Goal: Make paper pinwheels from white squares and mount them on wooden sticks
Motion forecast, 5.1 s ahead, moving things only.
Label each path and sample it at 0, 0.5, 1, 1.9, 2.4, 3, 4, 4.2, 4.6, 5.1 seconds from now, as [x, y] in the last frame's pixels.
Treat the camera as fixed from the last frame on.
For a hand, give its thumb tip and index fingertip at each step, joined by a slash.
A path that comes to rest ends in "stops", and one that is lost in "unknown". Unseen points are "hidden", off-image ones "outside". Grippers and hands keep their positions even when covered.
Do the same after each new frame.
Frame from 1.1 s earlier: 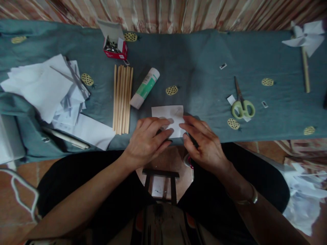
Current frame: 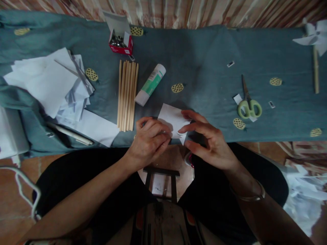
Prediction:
left hand: [169, 138]/[171, 141] [170, 139]/[174, 136] [168, 138]/[175, 137] [168, 137]/[174, 135] [169, 136]/[172, 136] [168, 133]/[170, 134] [168, 137]/[171, 136] [167, 137]/[170, 135] [165, 136]/[168, 135] [165, 140]/[167, 139]
right hand: [184, 141]/[178, 135] [177, 134]/[176, 135] [176, 131]/[176, 133] [176, 131]/[172, 128] [177, 135]/[167, 128] [191, 128]/[182, 118] [187, 135]/[178, 129] [186, 136]/[177, 130] [180, 142]/[176, 132] [179, 135]/[177, 135]

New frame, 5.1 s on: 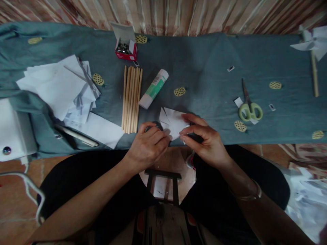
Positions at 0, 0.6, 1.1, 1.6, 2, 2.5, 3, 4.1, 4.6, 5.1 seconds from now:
white paper square (pinwheel): [173, 122] [170, 120] [169, 120] [169, 120] [169, 120] [168, 119] [169, 120] [171, 125] [183, 131] [182, 128]
left hand: [168, 142]/[170, 141] [169, 143]/[175, 140] [169, 144]/[175, 139] [170, 144]/[175, 141] [170, 144]/[174, 141] [170, 143]/[173, 141] [168, 142]/[172, 138] [166, 144]/[167, 143] [175, 145]/[174, 145] [177, 149]/[181, 144]
right hand: [182, 137]/[180, 136] [175, 129]/[173, 131] [174, 129]/[174, 130] [173, 129]/[174, 129] [174, 129]/[170, 129] [177, 134]/[169, 129] [180, 132]/[169, 129] [187, 142]/[179, 133] [194, 146]/[189, 145] [185, 145]/[183, 144]

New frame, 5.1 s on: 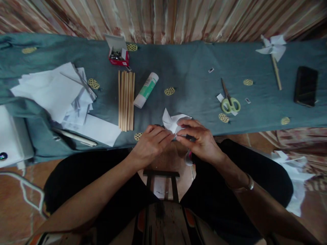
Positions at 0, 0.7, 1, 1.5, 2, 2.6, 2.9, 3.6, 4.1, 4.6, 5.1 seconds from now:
right hand: [178, 138]/[176, 137] [177, 132]/[177, 134] [178, 132]/[178, 133] [177, 133]/[177, 135] [178, 132]/[177, 132] [178, 130]/[178, 134] [177, 131]/[178, 134] [177, 130]/[177, 133] [177, 131]/[172, 128] [179, 134]/[170, 127] [182, 132]/[172, 126]

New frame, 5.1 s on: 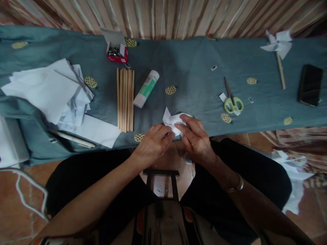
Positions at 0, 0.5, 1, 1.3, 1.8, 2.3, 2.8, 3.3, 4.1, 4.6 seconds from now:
green and white glue stick: [147, 88] [147, 88] [147, 88] [147, 88] [147, 88] [147, 88] [146, 86] [172, 103] [179, 97] [169, 105]
white glue stick cap: hidden hidden hidden hidden hidden hidden hidden [154, 110] [150, 101] [140, 105]
left hand: [172, 139]/[174, 136] [173, 139]/[174, 137] [170, 137]/[173, 135] [168, 135]/[171, 132] [157, 122]/[165, 115] [170, 127]/[172, 127] [152, 109]/[150, 99] [164, 110]/[164, 97] [161, 99]/[159, 91] [162, 101]/[160, 95]
right hand: [184, 133]/[173, 126] [189, 127]/[181, 121] [189, 122]/[184, 115] [188, 123]/[186, 117] [188, 123]/[184, 116] [187, 131]/[183, 127] [185, 123]/[184, 115] [191, 105]/[190, 90] [196, 107]/[196, 99] [181, 118]/[180, 111]

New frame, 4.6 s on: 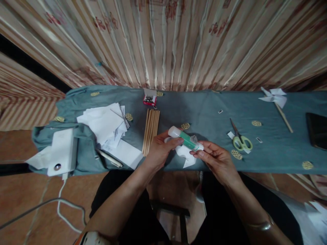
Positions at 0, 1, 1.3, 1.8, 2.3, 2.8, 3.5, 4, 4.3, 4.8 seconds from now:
green and white glue stick: [186, 140] [187, 140] [187, 141] [187, 142] [200, 157] [208, 169] [201, 157] [204, 160] [206, 163] [203, 161]
white glue stick cap: [168, 140] [169, 140] [169, 142] [169, 142] [183, 160] [191, 171] [184, 160] [188, 163] [189, 165] [187, 162]
left hand: [185, 139]/[182, 133] [186, 139]/[184, 134] [187, 141]/[185, 135] [186, 143]/[184, 137] [208, 165]/[203, 155] [213, 178]/[214, 165] [207, 165]/[204, 155] [208, 168]/[206, 160] [210, 173]/[210, 164] [207, 169]/[205, 162]
right hand: [197, 152]/[196, 145] [200, 153]/[193, 149] [198, 155]/[195, 147] [195, 157]/[195, 146] [206, 168]/[203, 154] [214, 164]/[208, 161] [211, 163]/[203, 155] [213, 161]/[204, 165] [211, 162]/[203, 165] [210, 162]/[199, 164]

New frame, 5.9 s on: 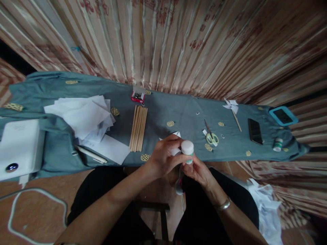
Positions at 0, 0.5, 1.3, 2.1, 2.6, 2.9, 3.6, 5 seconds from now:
green and white glue stick: [188, 151] [184, 146] [183, 144] [183, 142] [182, 142] [182, 142] [182, 142] [203, 137]
white glue stick cap: [176, 152] [171, 142] [168, 140] [171, 140] [171, 140] [171, 139] [170, 140] [166, 138]
left hand: [193, 154]/[189, 153] [190, 144]/[183, 144] [189, 140]/[184, 140] [183, 138]/[179, 126] [183, 138]/[178, 126] [184, 139]/[176, 123] [183, 140]/[178, 126] [178, 144]/[175, 129]
right hand: [192, 154]/[184, 160] [191, 153]/[183, 152] [190, 150]/[179, 151] [190, 152]/[180, 155] [190, 152]/[180, 154] [189, 152]/[180, 153] [189, 151]/[181, 151] [208, 135]/[199, 137]

